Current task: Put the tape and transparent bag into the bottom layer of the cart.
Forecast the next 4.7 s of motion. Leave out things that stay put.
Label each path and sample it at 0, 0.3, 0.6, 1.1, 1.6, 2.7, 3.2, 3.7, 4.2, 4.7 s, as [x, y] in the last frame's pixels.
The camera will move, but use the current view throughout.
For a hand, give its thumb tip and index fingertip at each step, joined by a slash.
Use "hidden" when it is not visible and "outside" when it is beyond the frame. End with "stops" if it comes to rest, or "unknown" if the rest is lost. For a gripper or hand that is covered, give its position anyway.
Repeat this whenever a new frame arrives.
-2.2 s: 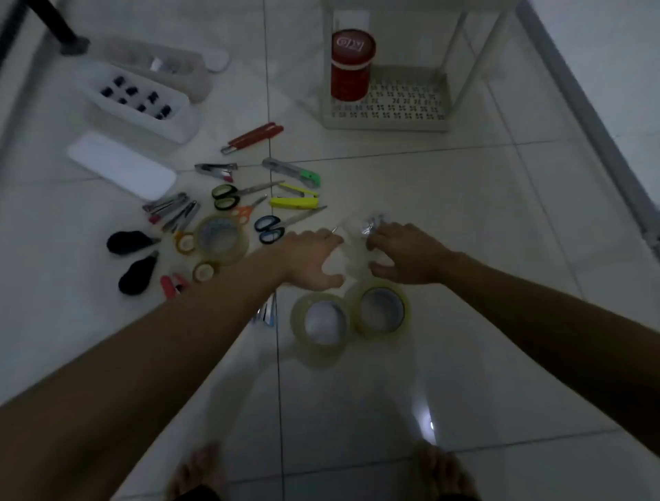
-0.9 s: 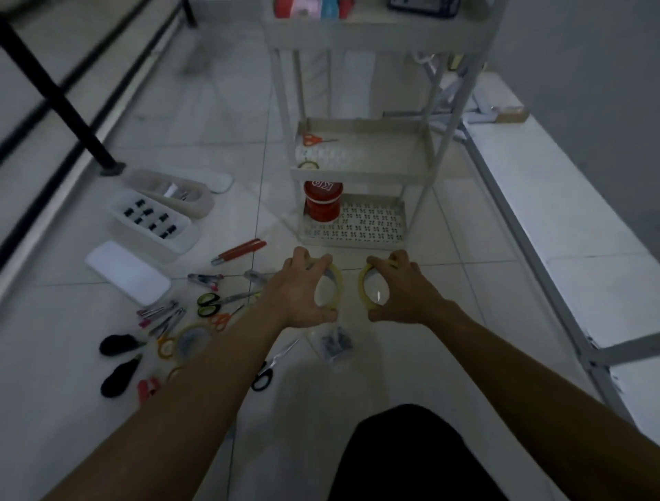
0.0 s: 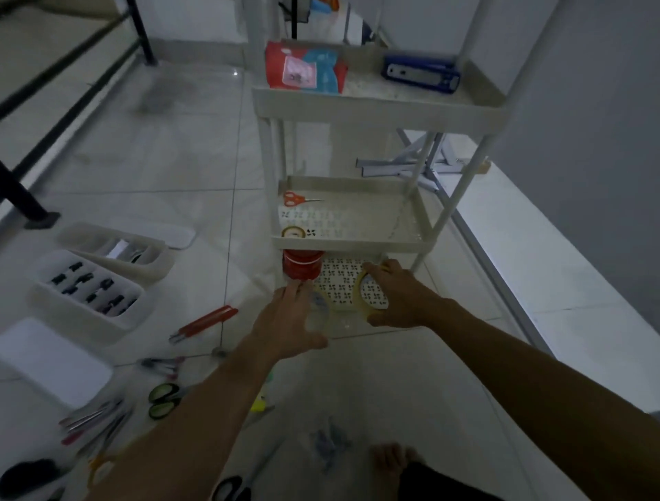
large clear tape roll: [312, 310] [331, 295] [330, 289] [331, 283] [325, 285] stops
large yellowish tape roll: [372, 292] [363, 275] [358, 275] [360, 272] [361, 272] [341, 260] stops
large clear tape roll: [147, 466] [147, 466] [147, 466] [147, 466] [147, 466] [147, 466] [147, 466] [146, 467] [165, 471] [235, 432]
left hand: [333, 339]/[309, 276] [345, 320]/[326, 270] [339, 311]/[326, 267] [341, 301]/[336, 267] [332, 305]/[331, 287] [314, 342]/[306, 309] [227, 398]/[212, 366] [171, 480]/[131, 454] [207, 465]/[165, 475] [262, 443]/[222, 416]
right hand: [365, 322]/[366, 259] [354, 292]/[363, 256] [349, 286]/[354, 265] [358, 286]/[364, 264] [355, 294]/[360, 272] [326, 314]/[324, 309] [260, 363]/[243, 354] [171, 464]/[165, 446] outside/[264, 460] [328, 470]/[299, 415]

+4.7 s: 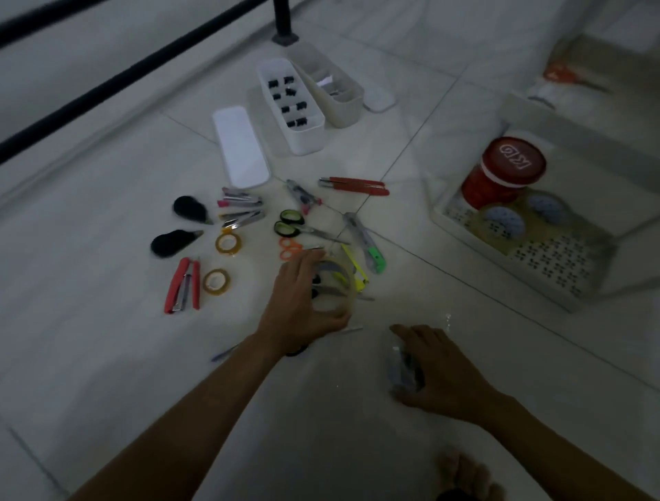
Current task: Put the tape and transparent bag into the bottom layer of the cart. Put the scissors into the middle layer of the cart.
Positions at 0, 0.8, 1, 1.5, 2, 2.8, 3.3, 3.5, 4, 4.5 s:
large clear tape roll: [329, 284] [586, 260] [598, 258] [604, 259] [607, 243] [607, 243] [607, 243] [607, 243] [607, 243] hidden
transparent bag of clips: [405, 367] [545, 357] [545, 361] [545, 364] [541, 364] [543, 258] [547, 258] [558, 260] stops
left hand: [346, 312]/[328, 261] [579, 294]/[580, 237] [594, 288]/[595, 238] [589, 283]/[575, 283] [583, 282]/[574, 268] [497, 285]/[504, 233] [493, 286]/[507, 232] [495, 289]/[503, 239] [419, 231]/[421, 179] [245, 218]/[235, 197]
right hand: [388, 390]/[392, 321] [535, 358]/[591, 342] [540, 361]/[595, 346] [529, 368]/[595, 347] [529, 370]/[587, 353] [545, 274]/[575, 241] [538, 269]/[562, 246] [519, 281]/[552, 257] [434, 221]/[449, 216] [337, 183]/[343, 169]

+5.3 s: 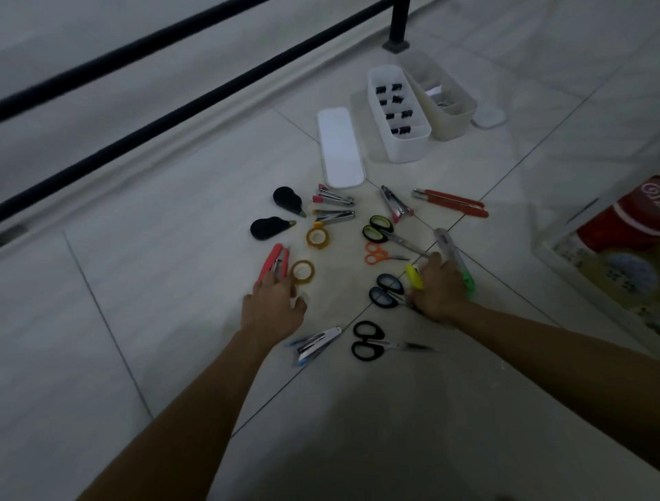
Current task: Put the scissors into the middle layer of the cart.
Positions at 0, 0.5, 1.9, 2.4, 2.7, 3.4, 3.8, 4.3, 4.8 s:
blue and black scissors: [395, 295] [395, 295] [395, 295] [415, 298] [413, 304] [396, 302] [420, 282] [459, 223] [453, 221]
black scissors: [381, 344] [381, 344] [381, 344] [381, 344] [381, 344] [388, 313] [424, 294] [458, 239] [454, 236]
green and black scissors: [388, 234] [388, 234] [388, 234] [388, 234] [388, 234] [388, 234] [388, 234] [388, 234] [385, 259]
yellow stapler: [416, 277] [322, 340] [357, 278] [382, 287] [362, 287] [348, 331] [339, 332] stops
blue and silver stapler: [316, 344] [305, 349] [348, 290] [357, 293] [363, 294] stops
red stapler: [274, 264] [279, 260] [310, 267] [300, 277] stops
left hand: [304, 299]/[292, 297] [292, 276]/[269, 260] [322, 290]/[302, 259] [376, 307]/[380, 281] [351, 305]/[355, 284] [355, 338]/[345, 323] [379, 297]/[377, 283] [390, 262]/[406, 224] [385, 264]/[391, 248]
right hand: [407, 295]/[432, 267] [321, 353]/[311, 299] [346, 290]/[359, 264] [407, 278]/[425, 276] [386, 305]/[421, 286] [411, 340]/[417, 313] [435, 314]/[441, 300] [451, 248]/[464, 247] [447, 244]/[454, 244]

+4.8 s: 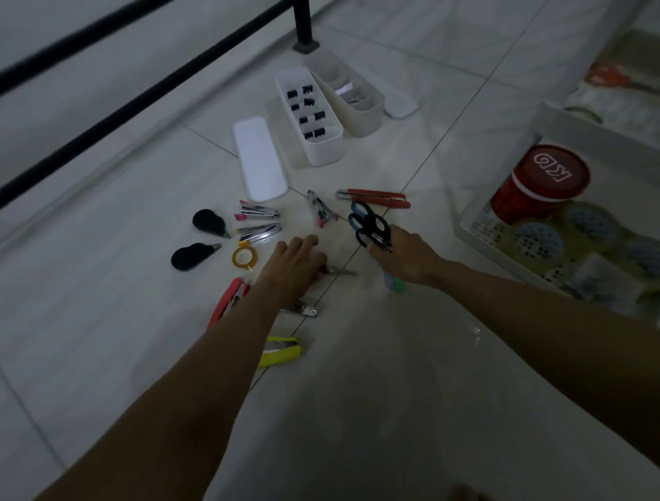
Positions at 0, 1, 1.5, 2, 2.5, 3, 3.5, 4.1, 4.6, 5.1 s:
blue and black scissors: [367, 220] [353, 195] [354, 87] outside outside outside outside outside outside outside
black scissors: [372, 234] [355, 209] [346, 119] [590, 6] outside outside outside outside outside outside
green and black scissors: [318, 267] [298, 254] [279, 163] [450, 76] outside outside outside outside outside hidden
small orange scissors: hidden [299, 249] [285, 147] [492, 46] outside outside outside outside outside outside
left hand: [316, 272]/[320, 254] [297, 226]/[309, 233] [311, 126]/[324, 141] [503, 63]/[514, 106] outside outside outside outside/[655, 84] outside outside
right hand: [368, 243]/[378, 241] [349, 219]/[352, 229] [358, 145]/[353, 148] [628, 28]/[562, 96] outside outside outside outside outside outside

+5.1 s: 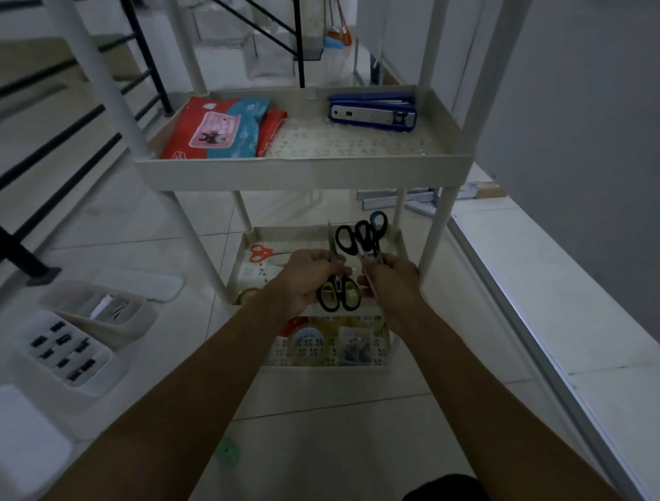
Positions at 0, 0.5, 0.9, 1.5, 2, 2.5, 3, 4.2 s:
blue and black scissors: [376, 230] [384, 231] [393, 236] [381, 229] [389, 230] [330, 240] [340, 244] [348, 247]
black scissors: [357, 244] [364, 244] [377, 246] [371, 250] [376, 250] [380, 254] stops
green and black scissors: [337, 286] [344, 283] [359, 287] [366, 286] [371, 285] [371, 285] hidden hidden
left hand: [345, 268]/[345, 264] [343, 275]/[347, 273] [354, 276]/[355, 277] [369, 293]/[370, 252] [356, 257]/[349, 234] [331, 246]/[331, 239] [342, 259]/[331, 236] [357, 275]/[354, 243]
right hand: [368, 257]/[360, 258] [379, 262]/[370, 255] [384, 265]/[387, 255] [375, 271]/[385, 248] [383, 274]/[391, 246] [327, 292]/[338, 251] [352, 293]/[363, 298] [348, 289]/[366, 279]

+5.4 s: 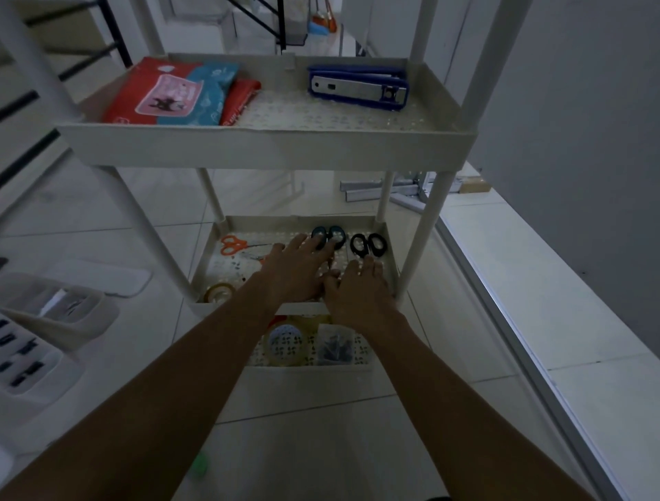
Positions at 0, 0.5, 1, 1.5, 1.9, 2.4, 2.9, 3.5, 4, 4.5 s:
small orange scissors: [270, 261] [270, 261] [270, 261] [270, 261] [270, 261] [267, 261] [276, 251] [282, 241] [283, 237] [272, 243]
left hand: [332, 271]/[334, 234] [337, 271]/[327, 234] [339, 273]/[330, 238] [335, 275]/[329, 235] [293, 270]/[278, 246] [282, 285]/[258, 288] [257, 265]/[248, 242] [257, 268]/[252, 249] [263, 285]/[259, 263] [67, 440]/[78, 408]
right hand: [333, 274]/[354, 265] [331, 287]/[343, 285] [330, 288]/[347, 280] [330, 285]/[344, 280] [342, 259]/[337, 255] [279, 260]/[280, 248] [282, 249]/[276, 247] [294, 240]/[288, 241] [305, 253]/[287, 235] [179, 382]/[154, 383]

